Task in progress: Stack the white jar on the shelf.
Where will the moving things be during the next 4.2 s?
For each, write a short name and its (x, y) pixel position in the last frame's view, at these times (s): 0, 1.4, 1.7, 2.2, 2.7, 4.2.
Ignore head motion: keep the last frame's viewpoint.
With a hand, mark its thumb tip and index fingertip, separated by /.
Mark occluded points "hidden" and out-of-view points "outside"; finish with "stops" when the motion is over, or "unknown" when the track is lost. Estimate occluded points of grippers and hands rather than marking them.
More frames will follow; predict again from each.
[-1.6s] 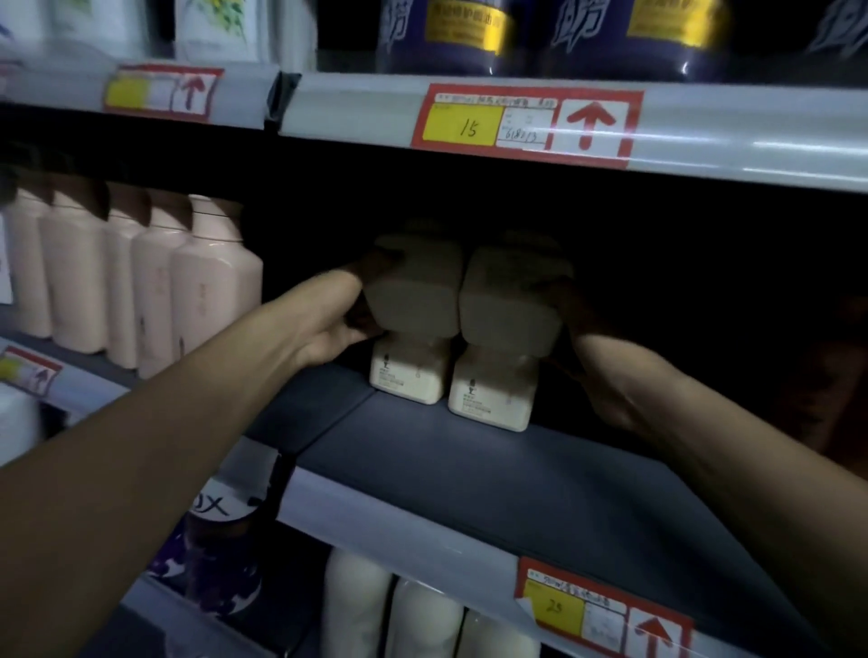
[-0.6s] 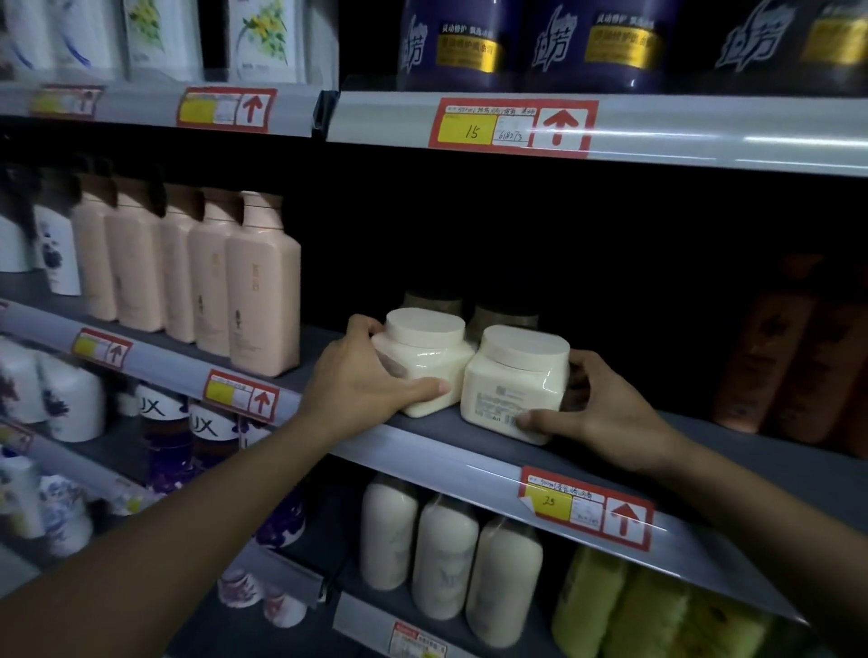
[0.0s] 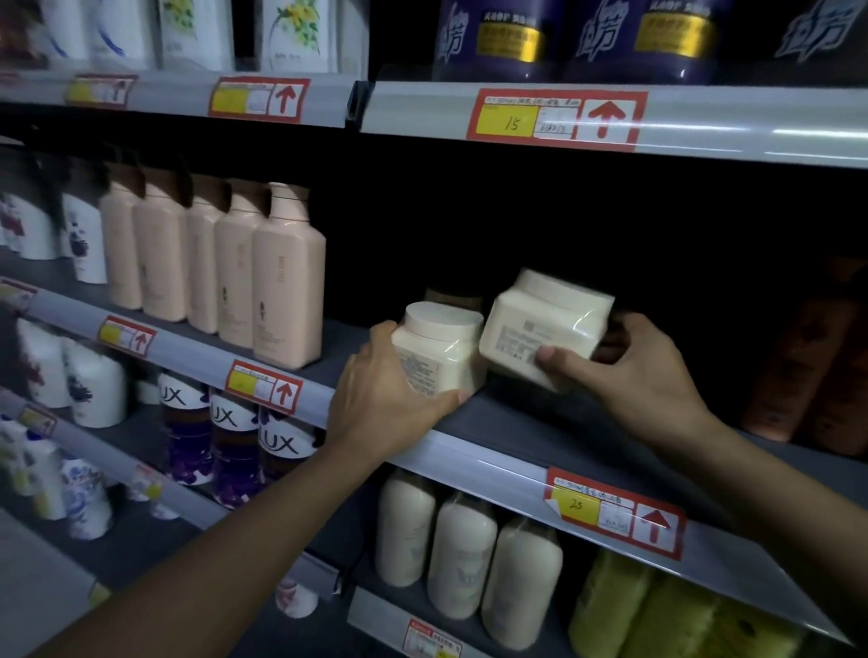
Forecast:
white square jar: (441, 350) (435, 347) (432, 346) (432, 348) (425, 345) (400, 348)
white square jar: (545, 330) (441, 270) (440, 269) (441, 272) (434, 272) (434, 272)
white square jar: (532, 325) (532, 325) (532, 325) (532, 325) (532, 325) (565, 341)
left hand: (467, 396)/(403, 331) (476, 382)/(386, 338) (476, 380)/(386, 338) (474, 383)/(389, 337) (477, 381)/(393, 343) (517, 346)/(510, 322)
right hand: (542, 359)/(573, 323) (435, 295)/(448, 309) (436, 294)/(444, 308) (436, 295)/(445, 313) (439, 334)/(476, 315) (519, 363)/(530, 359)

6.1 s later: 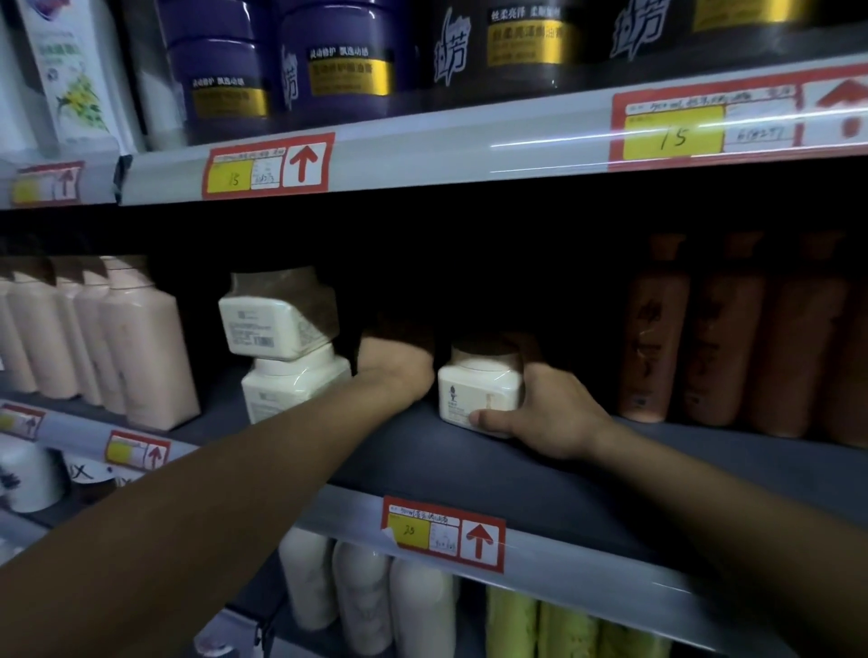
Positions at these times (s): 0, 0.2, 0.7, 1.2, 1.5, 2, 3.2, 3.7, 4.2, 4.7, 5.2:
white square jar: hidden (419, 361) (428, 393) (394, 399) (394, 398) (395, 387) (369, 405) stops
white square jar: (481, 385) (497, 391) (515, 394) (516, 408) (516, 407) (508, 386) (377, 314) (382, 315) (375, 316) stops
left hand: (425, 349)/(420, 326) (442, 367)/(424, 360) (430, 427)/(422, 359) (407, 442)/(385, 362) (393, 436)/(380, 364) (404, 422)/(373, 359) (256, 328)/(248, 315) (269, 330)/(285, 330) (252, 332)/(282, 334) (247, 336)/(266, 341) (271, 416)/(265, 390)
right hand: (472, 416)/(496, 394) (488, 423)/(513, 388) (505, 437)/(535, 374) (503, 455)/(537, 358) (499, 454)/(537, 360) (485, 424)/(528, 347) (358, 341)/(380, 345) (343, 338)/(382, 347) (339, 343)/(392, 345) (335, 350)/(380, 348) (434, 438)/(456, 399)

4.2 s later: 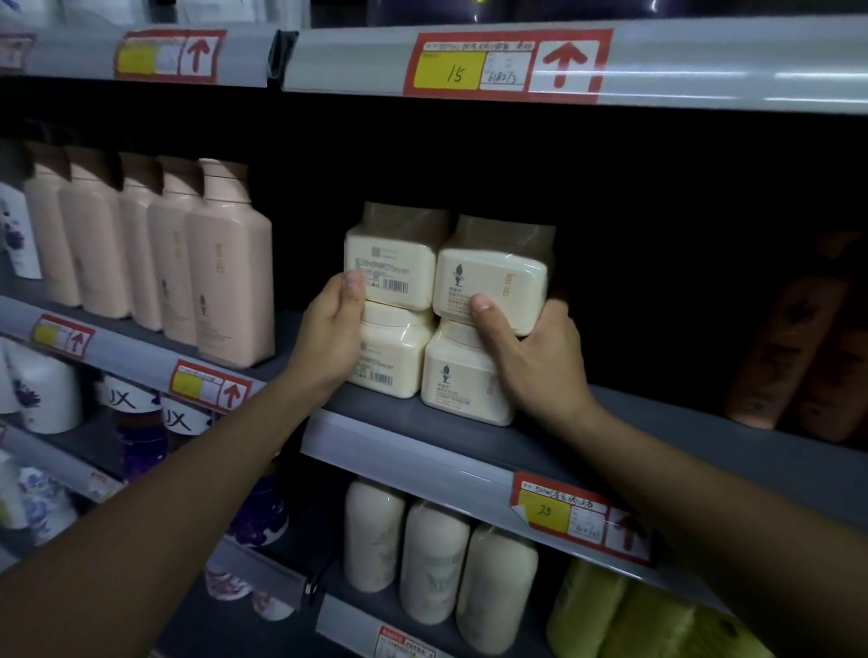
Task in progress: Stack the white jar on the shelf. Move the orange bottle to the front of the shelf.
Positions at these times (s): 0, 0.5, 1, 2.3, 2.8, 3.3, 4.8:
orange bottle: (784, 342) (784, 342) (784, 342) (784, 342) (780, 332) (777, 332) (817, 378)
orange bottle: (841, 364) (841, 364) (841, 364) (841, 364) (848, 340) (821, 334) outside
left hand: (355, 274)/(381, 281) (356, 277)/(368, 287) (396, 369)/(398, 339) (825, 417)/(772, 396) (780, 381)/(728, 357) (776, 385)/(724, 373) (833, 449)/(770, 390)
right hand: (478, 298)/(508, 310) (478, 305)/(493, 311) (573, 417)/(585, 378) outside (829, 404)/(823, 427) (830, 402)/(830, 405) outside

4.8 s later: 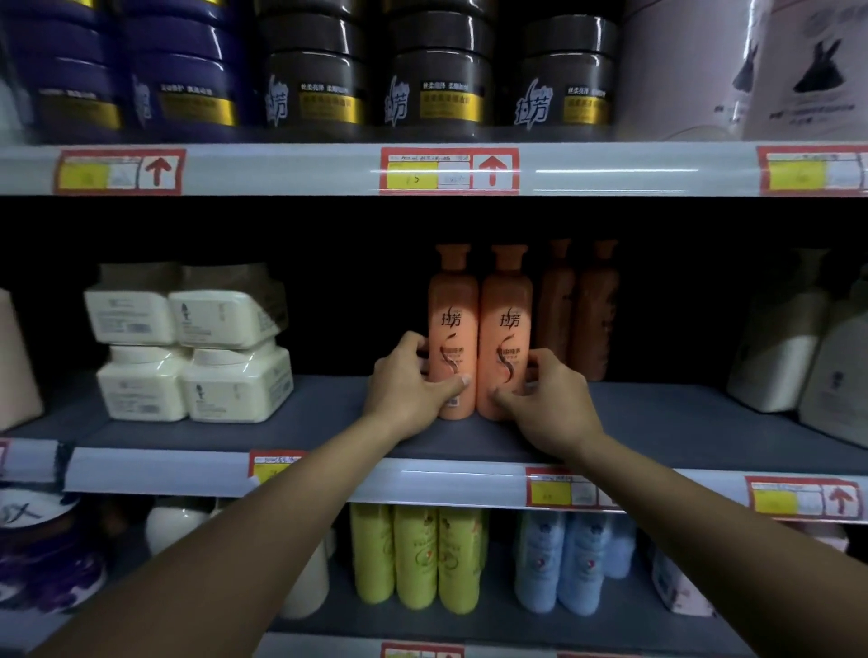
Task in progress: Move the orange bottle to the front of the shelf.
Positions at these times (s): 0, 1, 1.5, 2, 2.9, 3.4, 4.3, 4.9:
orange bottle: (453, 336) (463, 331) (466, 325) (462, 306) stops
orange bottle: (505, 336) (510, 333) (516, 325) (525, 300) stops
orange bottle: (555, 301) (555, 301) (555, 301) (555, 301) (560, 300) (592, 318) (482, 351) (477, 348)
orange bottle: (595, 313) (595, 313) (595, 313) (595, 313) (608, 301) (641, 331) (551, 352) (536, 349)
left hand: (468, 380)/(435, 350) (481, 375)/(443, 353) (483, 369)/(446, 356) (528, 359)/(536, 333) (570, 350)/(556, 360) (598, 350)/(577, 352) (505, 387)/(455, 348) (512, 393)/(455, 355)
right hand: (493, 388)/(513, 365) (501, 386)/(522, 361) (505, 378)/(528, 363) (579, 378)/(593, 367) (599, 345)/(597, 347) (619, 394)/(633, 368) (517, 421)/(555, 398) (507, 416)/(547, 376)

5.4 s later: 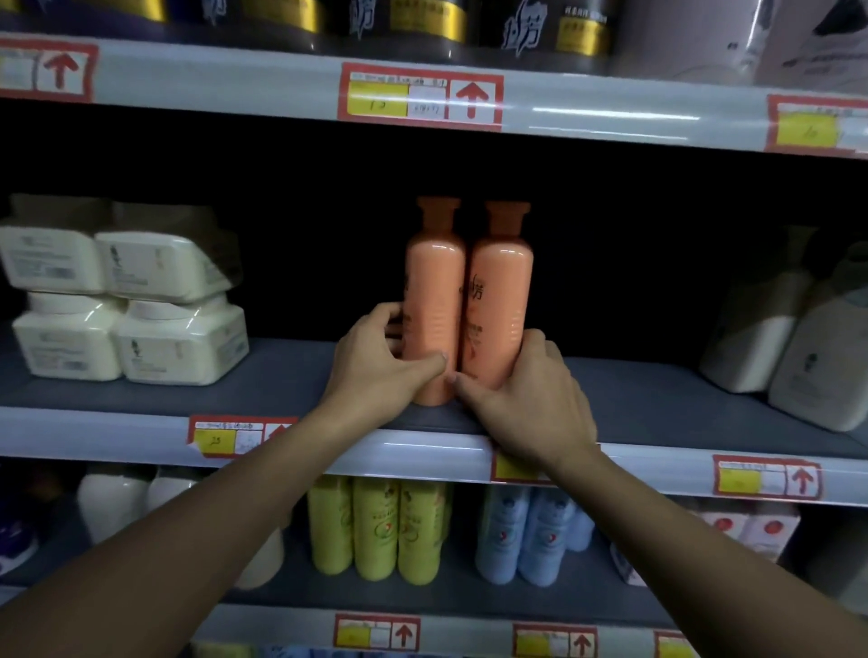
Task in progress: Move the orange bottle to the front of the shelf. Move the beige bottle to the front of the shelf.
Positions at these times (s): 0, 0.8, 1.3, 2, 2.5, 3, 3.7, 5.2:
beige pump bottle: (754, 319) (754, 319) (754, 319) (754, 319) (754, 319) (753, 317) (681, 326) (624, 297)
beige pump bottle: (827, 346) (827, 346) (827, 346) (827, 346) (827, 346) (828, 338) (764, 341) (682, 302)
left hand: (441, 356)/(417, 310) (452, 356)/(408, 297) (461, 372)/(447, 325) (728, 417)/(729, 383) (768, 370)/(698, 333) (805, 363)/(722, 335) (720, 386)/(644, 327) (649, 334)/(599, 335)
right hand: (452, 376)/(510, 358) (468, 368)/(515, 345) (553, 395)/(590, 345) (825, 444)/(862, 405) (817, 374)/outside (822, 374)/outside (738, 403)/(779, 361) (660, 355)/(695, 340)

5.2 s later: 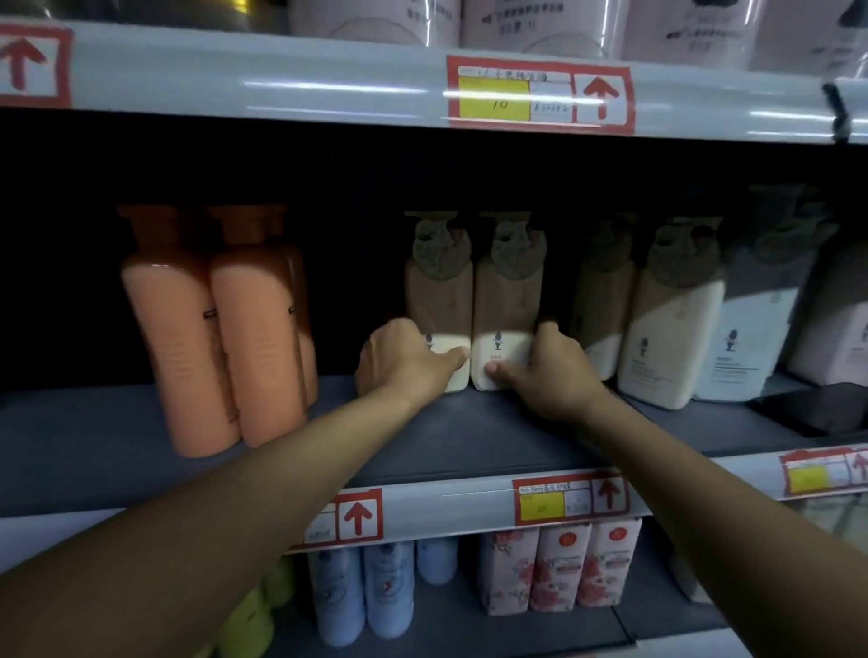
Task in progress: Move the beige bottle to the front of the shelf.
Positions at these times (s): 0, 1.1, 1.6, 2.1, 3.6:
beige pump bottle: (601, 301) (601, 301) (601, 301) (616, 297) (430, 335)
beige pump bottle: (671, 319) (671, 319) (671, 319) (678, 313) (579, 332)
left hand: (468, 344)/(422, 349) (604, 412)/(590, 363) (604, 370)/(579, 356) (641, 345)/(596, 326) (466, 402)/(395, 317)
right hand: (489, 365)/(529, 344) (684, 431)/(693, 386) (664, 367)/(722, 337) (662, 362)/(710, 351) (570, 390)/(597, 356)

